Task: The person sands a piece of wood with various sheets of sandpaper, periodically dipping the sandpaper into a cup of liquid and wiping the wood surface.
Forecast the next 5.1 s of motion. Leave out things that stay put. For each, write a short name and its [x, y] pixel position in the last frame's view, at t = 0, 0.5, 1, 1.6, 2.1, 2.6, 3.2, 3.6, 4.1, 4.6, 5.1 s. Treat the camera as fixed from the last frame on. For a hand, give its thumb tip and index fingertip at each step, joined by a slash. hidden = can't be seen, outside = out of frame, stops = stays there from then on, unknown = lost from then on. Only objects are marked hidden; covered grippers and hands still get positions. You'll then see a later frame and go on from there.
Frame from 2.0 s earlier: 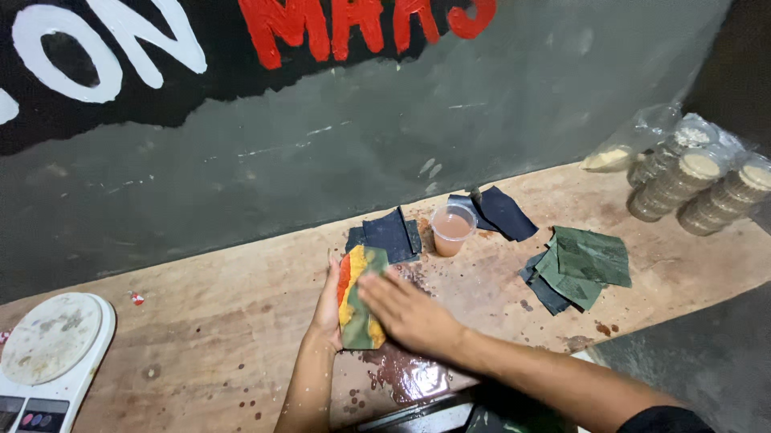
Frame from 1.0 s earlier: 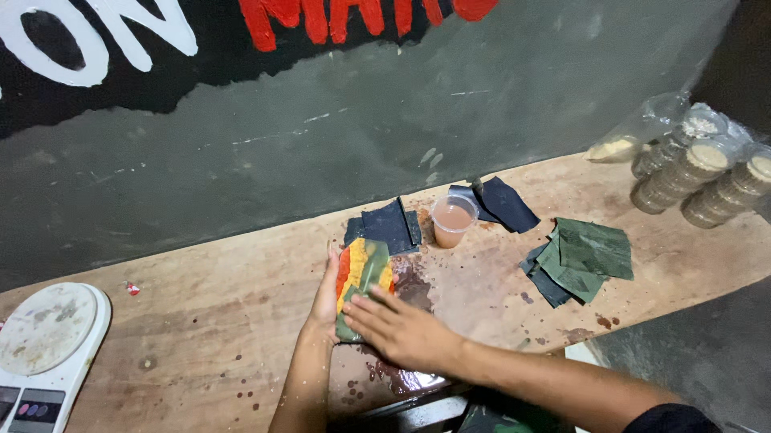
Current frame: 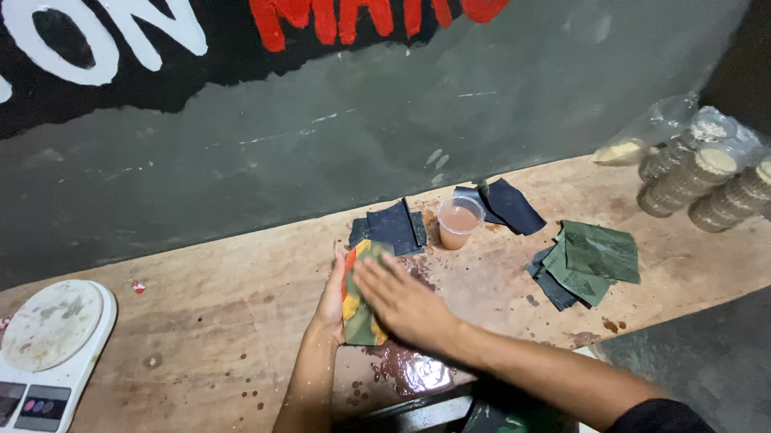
green, yellow and red striped wood block: [364, 295] [367, 287] [348, 283] [355, 284] [362, 286] [359, 282] [361, 284] [373, 269] [375, 263] [360, 274] [339, 278]
folded green and black sandpaper sheet: [366, 267] [375, 313] [411, 267] [392, 268] [393, 256] [389, 280] [388, 280] [381, 292] [374, 308] [366, 323] [380, 375]
left hand: [339, 250]/[384, 262] [332, 249]/[383, 256] [302, 256]/[350, 236] [338, 266]/[360, 247] [352, 266]/[366, 238] [328, 255]/[351, 247] [320, 271]/[342, 231] [372, 268]/[344, 251] [337, 254]/[335, 243] [344, 281]/[370, 267] [313, 261]/[339, 237]
right hand: [386, 300]/[351, 280] [412, 320]/[366, 299] [424, 269]/[402, 238] [376, 297]/[379, 251] [400, 261]/[396, 232] [373, 327]/[383, 264] [397, 307]/[379, 277] [396, 284]/[390, 313] [392, 286]/[390, 313] [369, 316]/[361, 312] [390, 372]/[386, 382]

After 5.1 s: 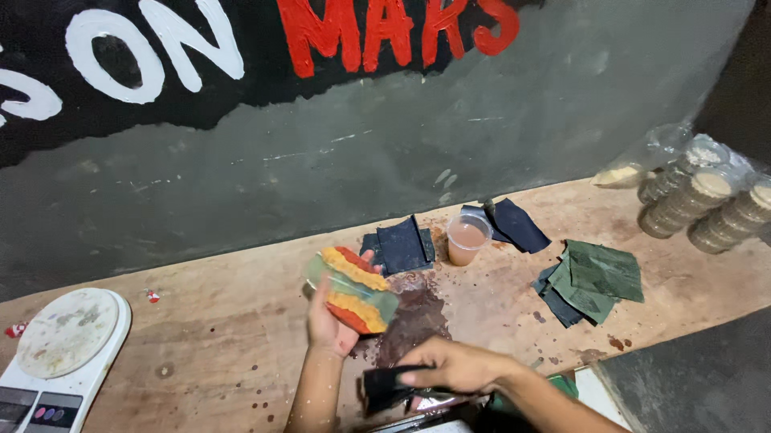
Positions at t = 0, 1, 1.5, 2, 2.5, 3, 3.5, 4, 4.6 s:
green, yellow and red striped wood block: [352, 290] [367, 302] [367, 302] [365, 303] [370, 304] [363, 295] [370, 311] stops
folded green and black sandpaper sheet: [393, 386] [463, 236] [465, 227] [469, 217] [397, 257] [348, 317] [360, 265] [360, 261] [360, 295]
left hand: [328, 273]/[353, 251] [318, 267]/[376, 259] [319, 267]/[377, 259] [323, 266]/[374, 257] [332, 263]/[377, 263] [331, 265]/[378, 257] [329, 265]/[382, 260] [326, 261]/[387, 258] [318, 269]/[372, 274]
right hand: [403, 383]/[398, 394] [476, 236]/[473, 235] [461, 237]/[461, 232] [475, 213]/[471, 219] [404, 243]/[388, 248] [382, 330]/[342, 317] [383, 285]/[358, 265] [380, 281]/[359, 260] [384, 309]/[358, 299]

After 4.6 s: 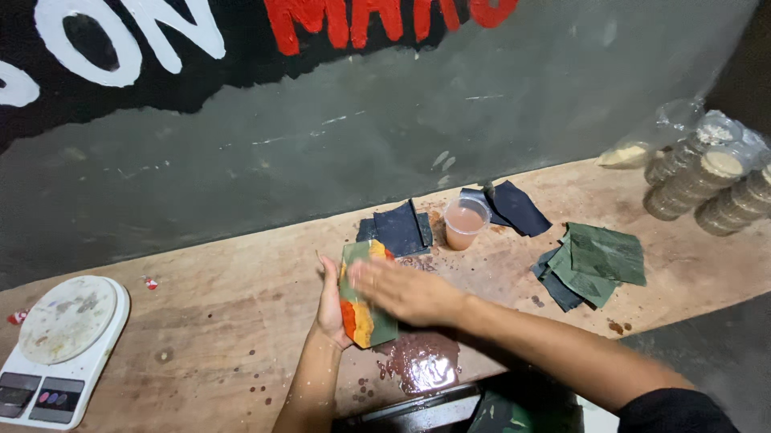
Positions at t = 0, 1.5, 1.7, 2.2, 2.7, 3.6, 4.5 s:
green, yellow and red striped wood block: [367, 297] [360, 294] [365, 288] [367, 291] [365, 291] [364, 285] [342, 277]
folded green and black sandpaper sheet: [354, 281] [348, 271] [353, 302] [376, 299] [377, 267] [380, 310] [379, 293]
left hand: [312, 256]/[367, 260] [309, 262]/[353, 258] [308, 257]/[371, 259] [323, 257]/[378, 254] [320, 251]/[373, 245] [325, 250]/[372, 246] [300, 255]/[346, 236]
right hand: [378, 296]/[352, 286] [363, 301]/[342, 275] [374, 323]/[349, 304] [399, 322]/[365, 302] [383, 298]/[368, 272] [399, 342]/[375, 320] [407, 314]/[368, 291]

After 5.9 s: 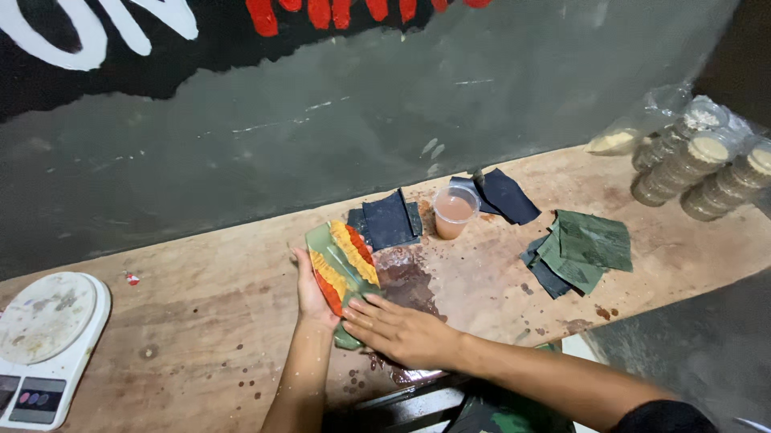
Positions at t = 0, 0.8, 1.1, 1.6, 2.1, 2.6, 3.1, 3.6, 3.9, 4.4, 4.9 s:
green, yellow and red striped wood block: [342, 268] [348, 275] [357, 283] [363, 284] [360, 282] [351, 282] [357, 289] [361, 289] [353, 279] [357, 293] [359, 292]
folded green and black sandpaper sheet: [352, 325] [354, 291] [353, 296] [349, 310] [344, 320] [344, 299] [358, 254] [354, 270] [339, 308] [342, 244] [349, 275]
left hand: [294, 248]/[348, 234] [308, 244]/[357, 240] [298, 256]/[353, 255] [317, 242]/[381, 265] [317, 247]/[368, 245] [308, 243]/[357, 250] [316, 248]/[361, 243] [317, 247]/[364, 248] [314, 246]/[357, 252] [312, 241]/[367, 239] [320, 242]/[373, 247]
right hand: [374, 338]/[345, 326] [364, 313]/[340, 292] [377, 309]/[348, 297] [371, 317]/[341, 312] [367, 333]/[341, 322] [365, 330]/[341, 300] [370, 284]/[351, 261] [374, 286]/[347, 270] [357, 324]/[333, 308] [353, 275]/[336, 249] [372, 286]/[343, 274]

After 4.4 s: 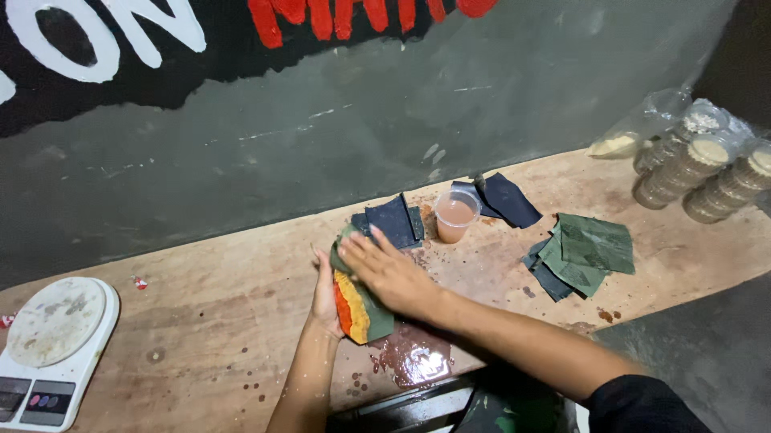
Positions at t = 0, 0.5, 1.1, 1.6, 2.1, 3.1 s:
folded green and black sandpaper sheet: [345, 248] [352, 278] [348, 244] [354, 297] [369, 302] [377, 267]
left hand: [315, 244]/[370, 242] [324, 246]/[376, 251] [322, 245]/[375, 242] [315, 246]/[373, 255] [332, 245]/[376, 255] [324, 249]/[368, 245]
right hand: [356, 278]/[339, 252] [375, 289]/[346, 277] [357, 268]/[341, 245] [379, 308]/[348, 295] [388, 328]/[366, 304] [417, 288]/[372, 272]

